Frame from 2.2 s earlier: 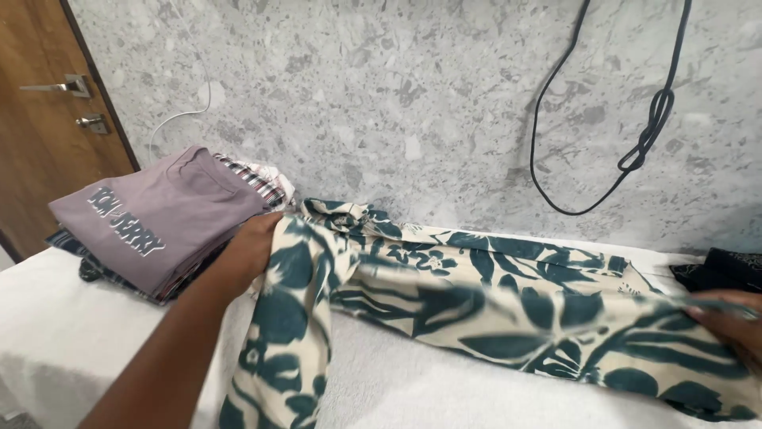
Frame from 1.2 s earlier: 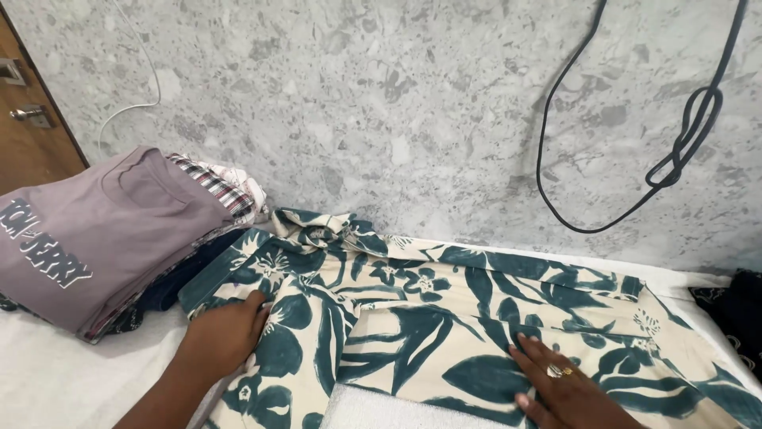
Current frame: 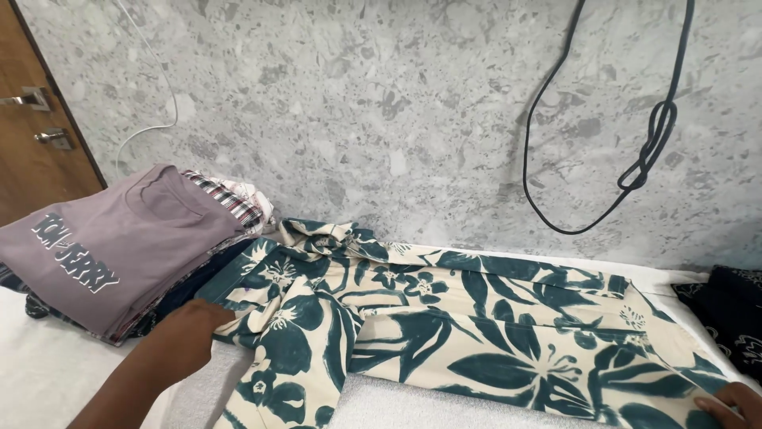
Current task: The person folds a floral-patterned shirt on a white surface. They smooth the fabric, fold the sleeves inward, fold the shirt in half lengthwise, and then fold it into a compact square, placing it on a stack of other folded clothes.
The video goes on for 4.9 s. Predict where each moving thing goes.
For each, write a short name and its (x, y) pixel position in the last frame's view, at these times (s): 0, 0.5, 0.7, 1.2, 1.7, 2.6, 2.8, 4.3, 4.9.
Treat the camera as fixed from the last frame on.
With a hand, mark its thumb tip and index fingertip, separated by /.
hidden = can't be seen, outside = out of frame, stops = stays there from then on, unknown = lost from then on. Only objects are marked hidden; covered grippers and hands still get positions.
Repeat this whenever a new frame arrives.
left hand: (200, 334)/(233, 314) (209, 331)/(226, 324) (196, 322)/(207, 326) (417, 377)/(419, 341) (394, 381)/(394, 332) (381, 382)/(403, 367) (411, 385)/(420, 365) (483, 359)/(460, 310) (518, 364)/(499, 319)

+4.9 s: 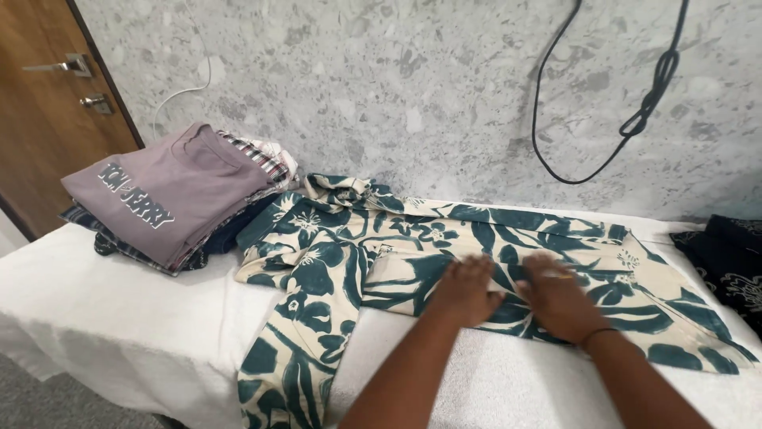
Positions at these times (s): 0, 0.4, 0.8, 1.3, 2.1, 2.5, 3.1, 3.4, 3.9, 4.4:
left hand: (502, 292)/(489, 259) (460, 291)/(438, 258) (374, 304)/(379, 279) (305, 312)/(286, 311) (390, 231)/(387, 237) (323, 265)/(321, 255) (310, 282)/(308, 250) (276, 283)/(306, 259) (388, 254)/(395, 251) (371, 263)/(354, 235)
right hand: (521, 284)/(526, 260) (538, 304)/(543, 274) (555, 304)/(571, 273) (366, 331)/(386, 342) (537, 242)/(522, 234) (592, 311)/(567, 288) (611, 294)/(612, 287) (638, 280)/(630, 274) (527, 266)/(532, 241) (527, 298)/(540, 261)

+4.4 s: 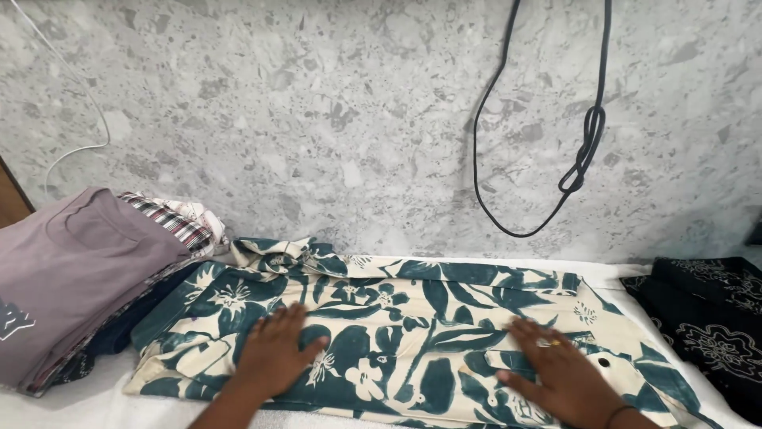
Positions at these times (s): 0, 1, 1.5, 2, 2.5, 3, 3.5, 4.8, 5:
green and cream floral shirt: (411, 341) (414, 341) (417, 343) (407, 343) (403, 336) (398, 335) (392, 332) (402, 351) (408, 353)
left hand: (324, 342)/(305, 306) (367, 342)/(359, 307) (381, 335)/(376, 304) (349, 348)/(339, 310) (289, 314)/(282, 299) (338, 262)/(340, 253) (294, 258)/(305, 256) (386, 301)/(380, 279) (389, 304)/(375, 278)
right hand: (500, 374)/(509, 325) (511, 360)/(502, 318) (499, 354)/(498, 311) (518, 369)/(514, 328) (570, 332)/(580, 312) (545, 288)/(542, 273) (568, 263)/(570, 270) (567, 300)/(577, 303) (594, 303)/(600, 308)

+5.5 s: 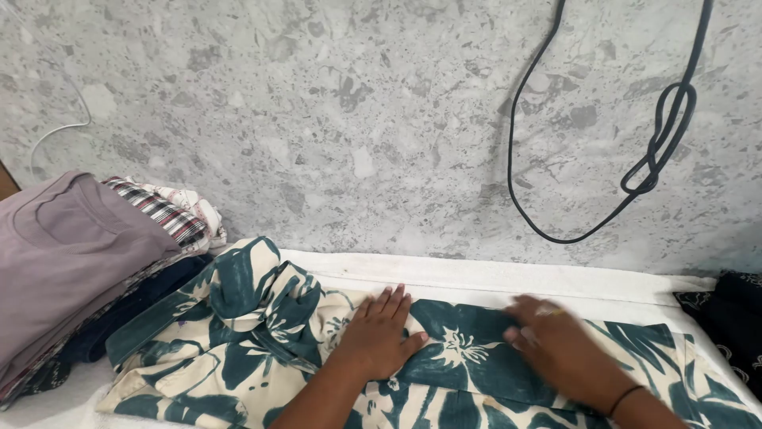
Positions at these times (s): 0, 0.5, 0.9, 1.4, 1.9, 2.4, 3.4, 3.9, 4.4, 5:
green and cream floral shirt: (417, 372) (419, 369) (409, 367) (375, 359) (339, 335) (391, 343) (396, 363) (395, 344) (402, 368) (409, 370)
left hand: (422, 333)/(396, 294) (386, 310)/(343, 280) (337, 255)/(348, 234) (244, 274)/(217, 271) (209, 259)/(194, 266) (205, 281)/(203, 277) (321, 282)/(324, 281) (290, 253)/(295, 256) (262, 275)/(253, 285) (300, 279)/(283, 279)
right hand: (509, 333)/(508, 312) (555, 348)/(550, 311) (512, 316)/(521, 303) (264, 250)/(296, 231) (370, 187)/(367, 190) (594, 232)/(573, 210) (622, 390)/(627, 368) unknown

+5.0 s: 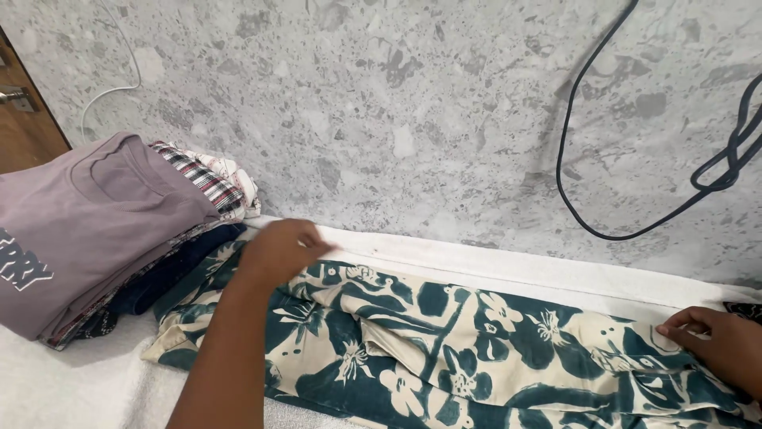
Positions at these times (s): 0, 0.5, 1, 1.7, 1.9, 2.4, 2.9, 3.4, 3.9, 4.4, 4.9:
green and cream floral shirt: (435, 352) (432, 355) (426, 354) (413, 338) (415, 337) (403, 333) (411, 341) (426, 351) (430, 354) (423, 358) (420, 362)
left hand: (336, 251)/(318, 250) (354, 359)/(351, 352) (303, 290)/(294, 295) (308, 269)/(298, 270) (307, 259)/(299, 263) (294, 235)/(287, 239) (396, 284)/(369, 263) (344, 314)/(306, 275) (463, 418)/(475, 379) (458, 413)/(481, 379) (407, 339)/(383, 292)
right hand: (659, 332)/(673, 334) (648, 331)/(667, 338) (656, 327)/(670, 333) (329, 379)/(320, 349) (343, 361)/(349, 361) (337, 376)/(331, 373) (421, 300)/(412, 285) (588, 386)/(561, 351) (671, 415)/(640, 373) (654, 420)/(633, 384) (492, 356)/(505, 318)

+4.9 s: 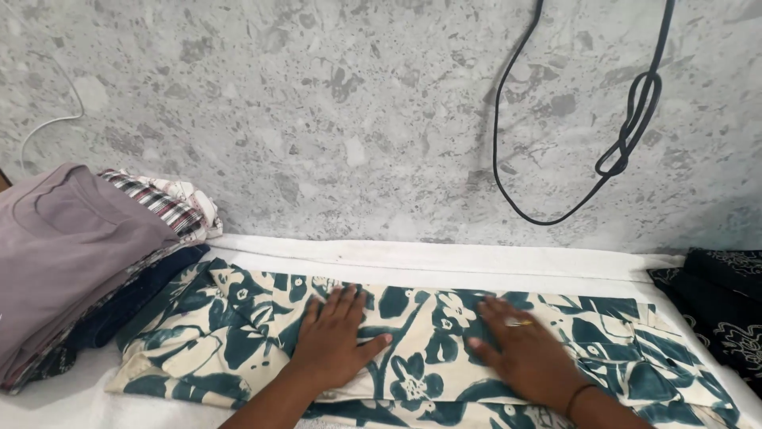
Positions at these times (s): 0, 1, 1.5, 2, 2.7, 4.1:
green and cream floral shirt: (405, 357) (413, 344) (415, 351) (416, 351) (414, 354) (407, 350)
left hand: (389, 336)/(363, 295) (353, 398)/(338, 392) (359, 340)/(342, 349) (361, 320)/(308, 290) (261, 284)/(231, 281) (385, 335)/(353, 286)
right hand: (470, 343)/(480, 307) (566, 302)/(580, 301) (531, 323)/(540, 290) (560, 333)/(532, 316) (576, 333)/(552, 317) (512, 334)/(509, 301)

